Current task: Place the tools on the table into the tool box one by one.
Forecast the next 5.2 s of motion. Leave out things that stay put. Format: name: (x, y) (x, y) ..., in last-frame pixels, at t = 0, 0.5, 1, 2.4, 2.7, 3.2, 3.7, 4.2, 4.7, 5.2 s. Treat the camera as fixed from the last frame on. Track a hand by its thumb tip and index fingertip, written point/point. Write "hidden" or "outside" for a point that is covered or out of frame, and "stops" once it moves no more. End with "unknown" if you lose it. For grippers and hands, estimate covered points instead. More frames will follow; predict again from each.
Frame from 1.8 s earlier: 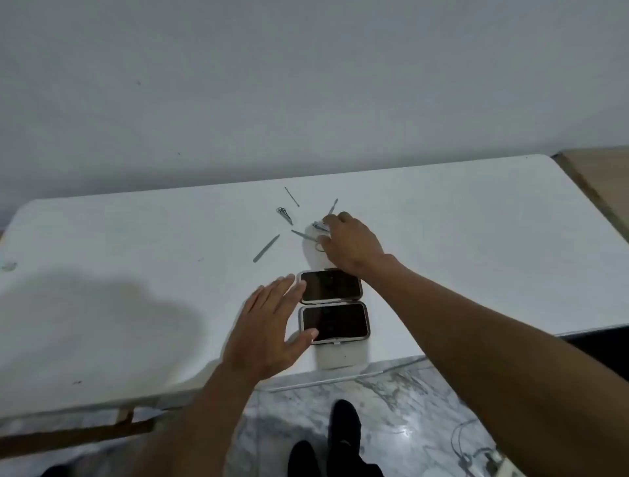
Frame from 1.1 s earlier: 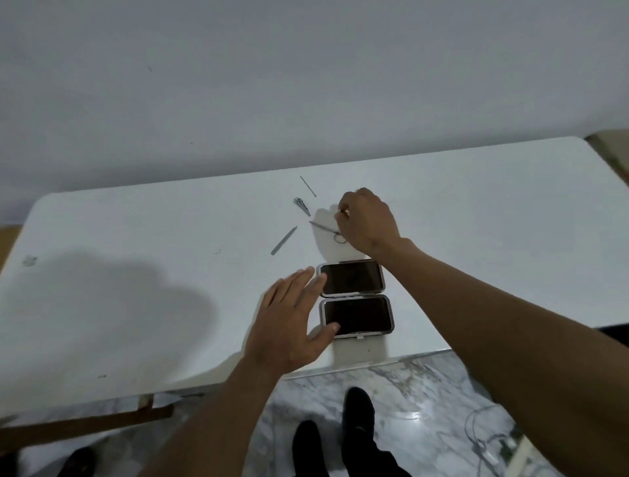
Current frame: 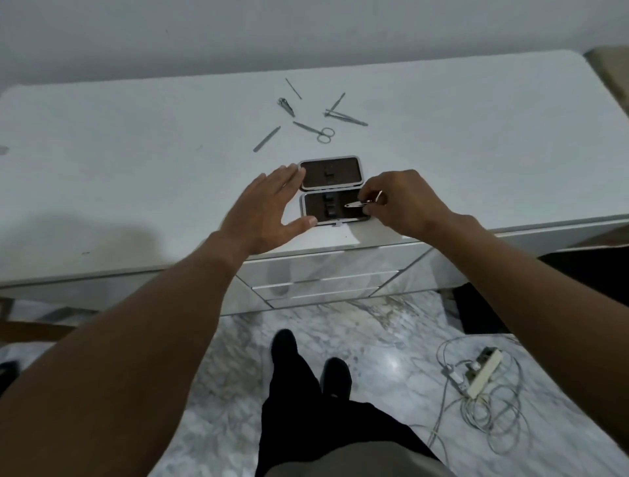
silver nail clipper: (359, 204) (347, 208) (331, 210) stops
silver slanted nail clipper: (286, 106) (286, 106) (286, 106) (286, 106) (290, 107) (297, 107) (351, 149) (364, 176) (358, 193) (352, 192)
right hand: (367, 206)/(361, 199) (360, 206)/(348, 202) (347, 207)/(340, 207) (306, 117)/(298, 109) (293, 111)/(293, 112) (309, 111)/(292, 83) (329, 165)/(344, 158) (348, 192)/(358, 184) (357, 192)/(357, 192) (357, 198)/(356, 183)

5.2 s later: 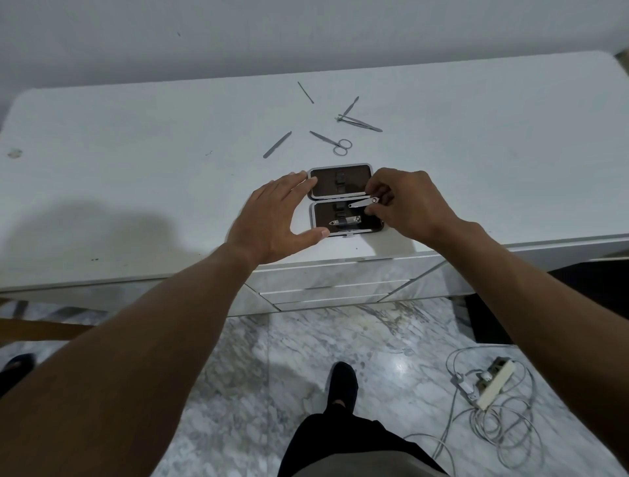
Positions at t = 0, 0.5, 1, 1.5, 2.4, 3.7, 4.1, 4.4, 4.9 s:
silver slanted nail clipper: (364, 203) (358, 202) (361, 201) (341, 206) stops
small metal scissors: (333, 144) (333, 144) (333, 144) (333, 144) (333, 144) (343, 149) (383, 184) (382, 177) (373, 190)
right hand: (369, 209)/(369, 193) (365, 198)/(362, 197) (363, 204)/(361, 194) (356, 207)/(350, 203) (359, 154)/(357, 159) (361, 155)/(363, 154) (410, 179)/(413, 175) (410, 173)/(415, 164) (398, 184)/(406, 176)

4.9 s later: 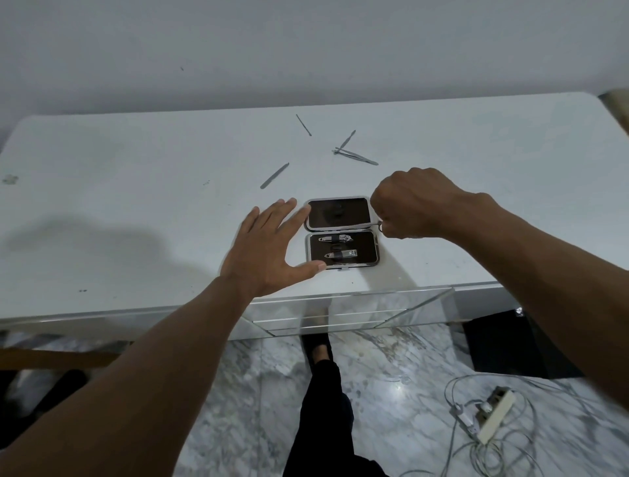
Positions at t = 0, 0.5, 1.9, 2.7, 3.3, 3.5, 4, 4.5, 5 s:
small metal scissors: (369, 225) (365, 244) (345, 247) stops
metal tweezers: (356, 157) (356, 157) (356, 157) (348, 151) (373, 158) (361, 210) (370, 214) (364, 212) (344, 213)
right hand: (393, 220)/(401, 214) (389, 237)/(399, 227) (365, 234)/(364, 239) (361, 152)/(357, 144) (359, 172)/(361, 153) (361, 206)/(369, 203) (377, 214)/(372, 208) (384, 204)/(376, 204) (369, 207)/(364, 211)

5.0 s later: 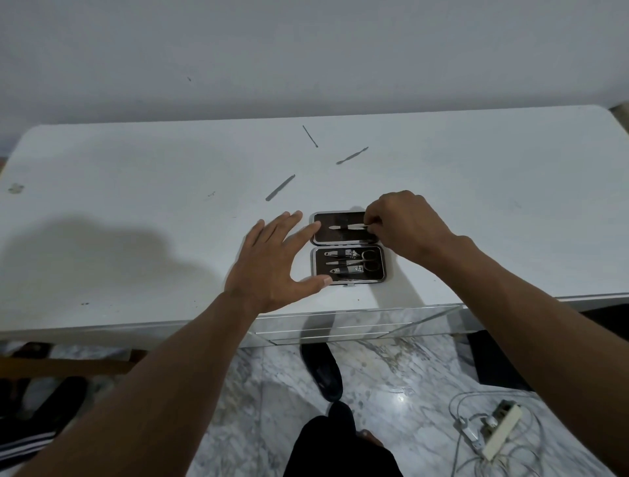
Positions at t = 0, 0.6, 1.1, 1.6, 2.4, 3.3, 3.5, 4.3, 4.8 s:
flat metal nail file: (280, 188) (280, 188) (280, 188) (280, 188) (282, 185) (365, 218) (373, 235) (370, 235) (365, 235)
right hand: (377, 222)/(371, 226) (365, 225)/(360, 228) (364, 223)/(358, 227) (362, 199)/(360, 204) (297, 180)/(295, 178) (380, 223)/(375, 219) (387, 239)/(383, 235) (391, 227)/(377, 230) (387, 226)/(369, 227)

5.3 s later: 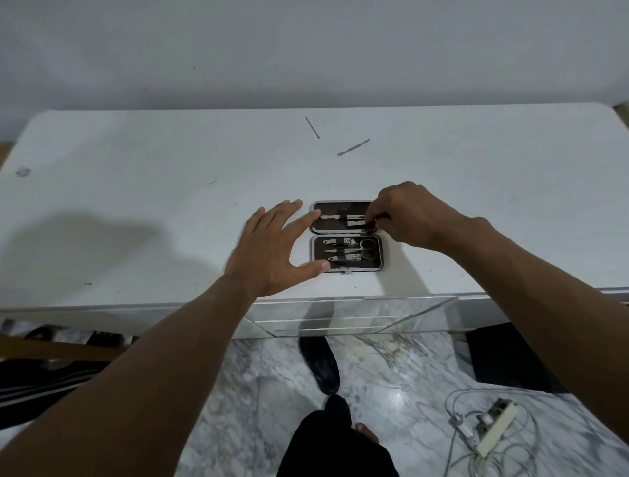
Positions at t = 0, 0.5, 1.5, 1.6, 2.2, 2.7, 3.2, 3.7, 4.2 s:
flat metal nail file: (360, 222) (359, 223) (337, 224) stops
metal cuticle pusher: (354, 148) (354, 148) (354, 148) (354, 148) (354, 148) (347, 149) (351, 159) (359, 164) hidden
right hand: (382, 219)/(365, 220) (384, 221)/(367, 222) (365, 217)/(350, 216) (363, 218)/(350, 217) (370, 183)/(363, 184) (363, 153)/(353, 144) (368, 154)/(368, 151) (368, 172)/(374, 166) (382, 195)/(377, 198)

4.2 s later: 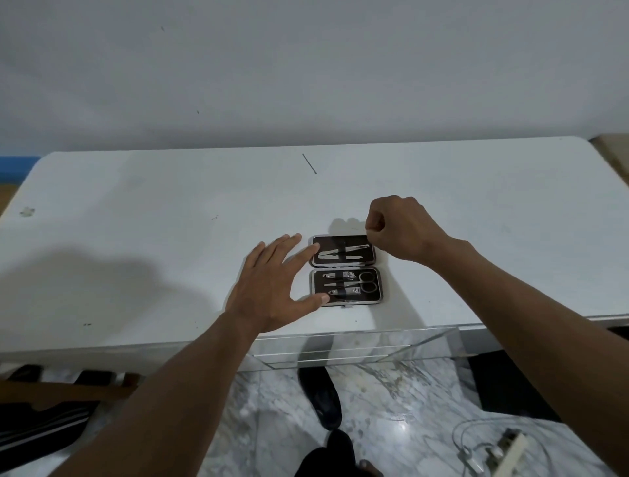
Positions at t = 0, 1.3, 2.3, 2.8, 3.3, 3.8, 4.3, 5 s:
metal cuticle pusher: hidden (360, 240) (335, 242) stops
thin metal ear pick: (309, 163) (309, 163) (309, 163) (309, 163) (309, 163) (310, 162) (319, 182) (323, 169)
right hand: (379, 229)/(373, 232) (377, 236)/(364, 237) (358, 235)/(347, 240) (355, 223)/(351, 226) (330, 189)/(328, 193) (329, 175)/(318, 181) (335, 173)/(328, 169) (330, 183)/(332, 180)

